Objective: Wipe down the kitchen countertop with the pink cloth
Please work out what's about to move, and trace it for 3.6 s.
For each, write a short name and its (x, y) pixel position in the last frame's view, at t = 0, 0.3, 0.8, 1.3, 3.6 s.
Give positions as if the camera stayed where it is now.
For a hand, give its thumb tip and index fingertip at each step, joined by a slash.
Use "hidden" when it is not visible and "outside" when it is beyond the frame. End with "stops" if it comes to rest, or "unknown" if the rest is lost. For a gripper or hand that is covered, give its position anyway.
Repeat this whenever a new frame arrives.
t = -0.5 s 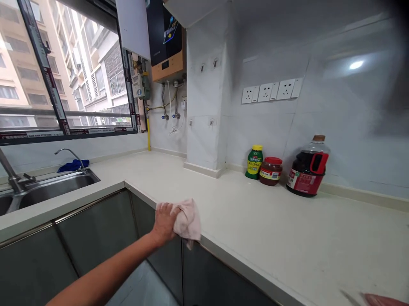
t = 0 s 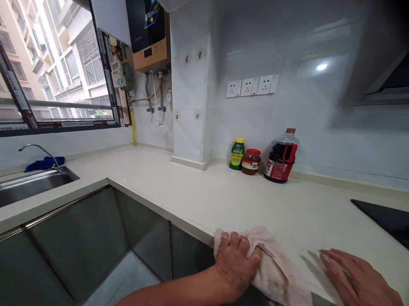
pink cloth: (268, 265) (273, 253) (229, 240) (288, 269) outside
left hand: (256, 262)/(258, 247) (265, 289)/(270, 257) (203, 201)/(202, 198) (206, 206)/(203, 202) (209, 208)/(206, 205)
right hand: (325, 266)/(318, 257) (257, 276)/(259, 250) (199, 236)/(200, 222) (254, 267)/(252, 251) (378, 256)/(401, 257)

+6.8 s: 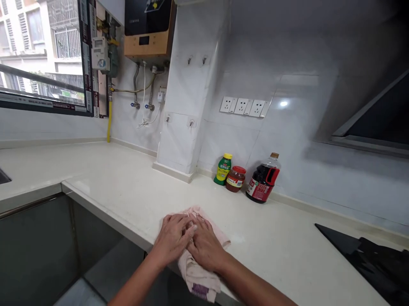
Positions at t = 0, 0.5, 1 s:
pink cloth: (197, 251) (217, 261) (230, 237)
left hand: (194, 227)/(196, 221) (220, 294)/(211, 238) (260, 244)/(235, 214)
right hand: (183, 241)/(183, 220) (286, 290)/(274, 269) outside

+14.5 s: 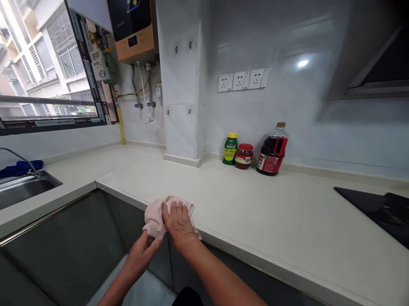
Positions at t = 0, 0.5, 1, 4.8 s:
pink cloth: (164, 216) (246, 266) (290, 280) outside
left hand: (164, 237)/(163, 230) (186, 214)/(187, 217) (203, 204)/(201, 200) (199, 203)/(198, 197)
right hand: (171, 216)/(164, 206) (271, 265)/(247, 245) (304, 275)/(295, 261) outside

